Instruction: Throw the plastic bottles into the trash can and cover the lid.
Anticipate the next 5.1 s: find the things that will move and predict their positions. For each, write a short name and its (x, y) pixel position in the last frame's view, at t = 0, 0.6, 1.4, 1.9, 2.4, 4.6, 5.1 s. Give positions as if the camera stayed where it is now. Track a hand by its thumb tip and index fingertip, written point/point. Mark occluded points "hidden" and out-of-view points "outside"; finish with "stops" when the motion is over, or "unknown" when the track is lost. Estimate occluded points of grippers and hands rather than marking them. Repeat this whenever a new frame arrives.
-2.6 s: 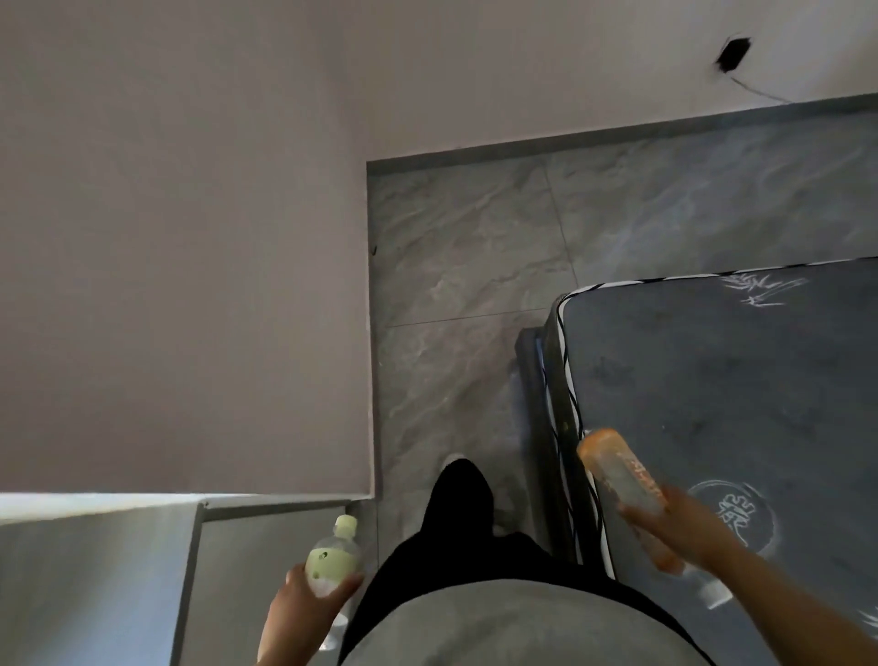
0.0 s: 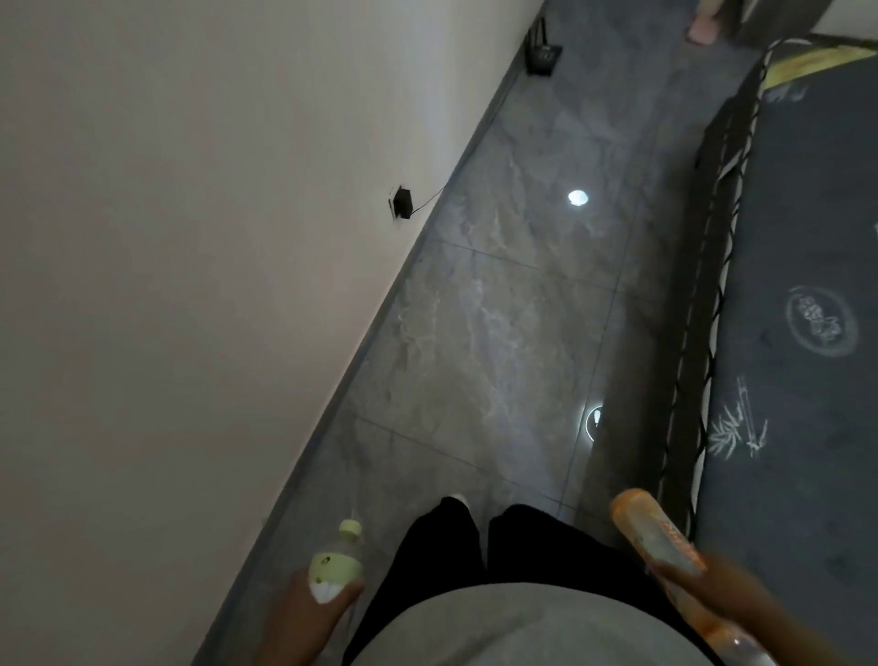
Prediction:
clear bottle with pale green label and cap: hidden hidden (471, 171) (505, 110) (534, 59) hidden outside
clear bottle with orange label: hidden hidden (680, 274) (726, 169) (717, 121) hidden outside

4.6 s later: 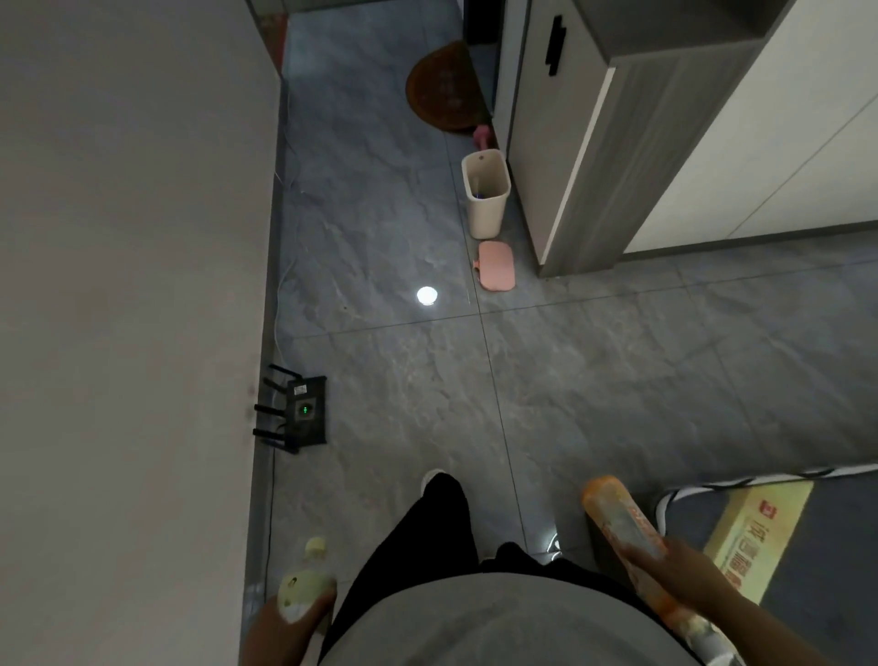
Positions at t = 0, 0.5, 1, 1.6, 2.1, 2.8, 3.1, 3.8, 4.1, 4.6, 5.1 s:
clear bottle with pale green label and cap: hidden (322, 395) (316, 294) (311, 199) (302, 163) (324, 81) (354, 65) (425, 85) (455, 125) (487, 190) (494, 196)
clear bottle with orange label: hidden (605, 436) (568, 339) (533, 251) (508, 162) (471, 163) (478, 142) (450, 137) (451, 160) (471, 196) (482, 184)

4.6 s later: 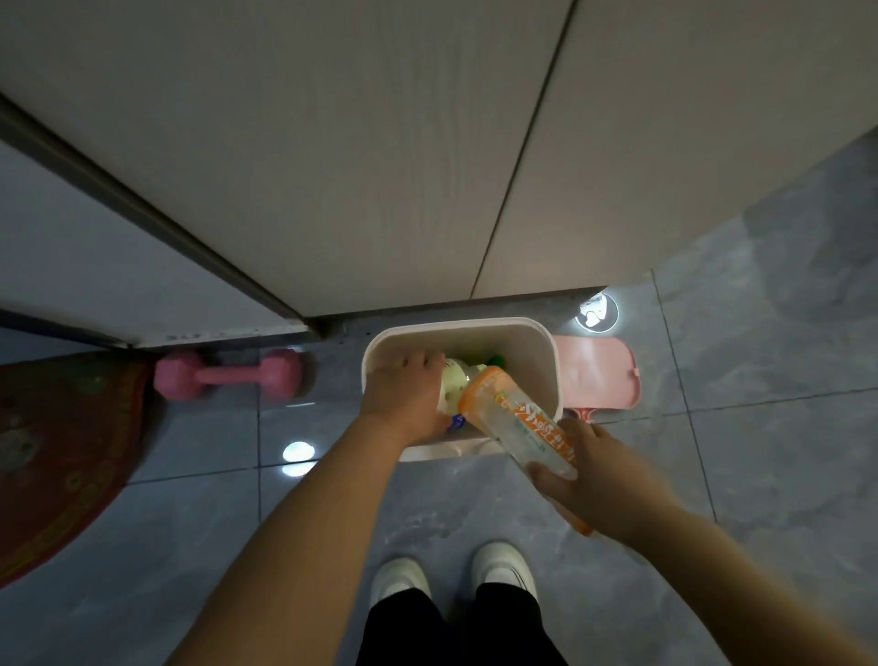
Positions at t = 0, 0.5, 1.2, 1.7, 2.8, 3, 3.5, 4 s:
clear bottle with pale green label and cap: (453, 386) (468, 368) stops
clear bottle with orange label: (528, 438) (456, 398) (456, 411) stops
pink trash can lid: (591, 372) (591, 372) (591, 372) (591, 372) (601, 382) (587, 373) (668, 383) (645, 366)
left hand: (459, 412)/(441, 350) (384, 402)/(371, 376) (381, 461)/(380, 448) (374, 388)/(370, 394) (368, 384)/(377, 394) (365, 385)/(372, 397) (367, 385)/(372, 400) (369, 396)/(374, 413)
right hand: (518, 463)/(548, 417) (462, 424)/(482, 371) (533, 437)/(536, 408) (570, 423)/(570, 404) (584, 406)/(581, 394) (591, 405)/(599, 394) (659, 441)/(660, 457) (648, 437)/(638, 445)

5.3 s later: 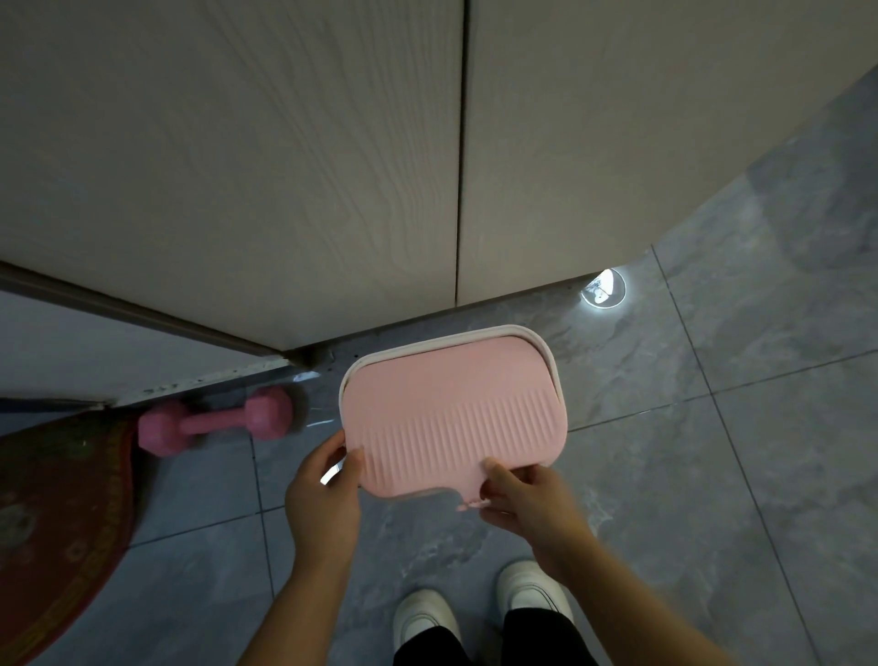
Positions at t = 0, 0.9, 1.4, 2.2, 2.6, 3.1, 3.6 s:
right hand: (483, 462)/(483, 473) (485, 462)/(490, 476) (487, 461)/(493, 481) (544, 427)/(564, 394) (539, 426)/(562, 388) (535, 420)/(560, 381) (538, 419)/(555, 386)

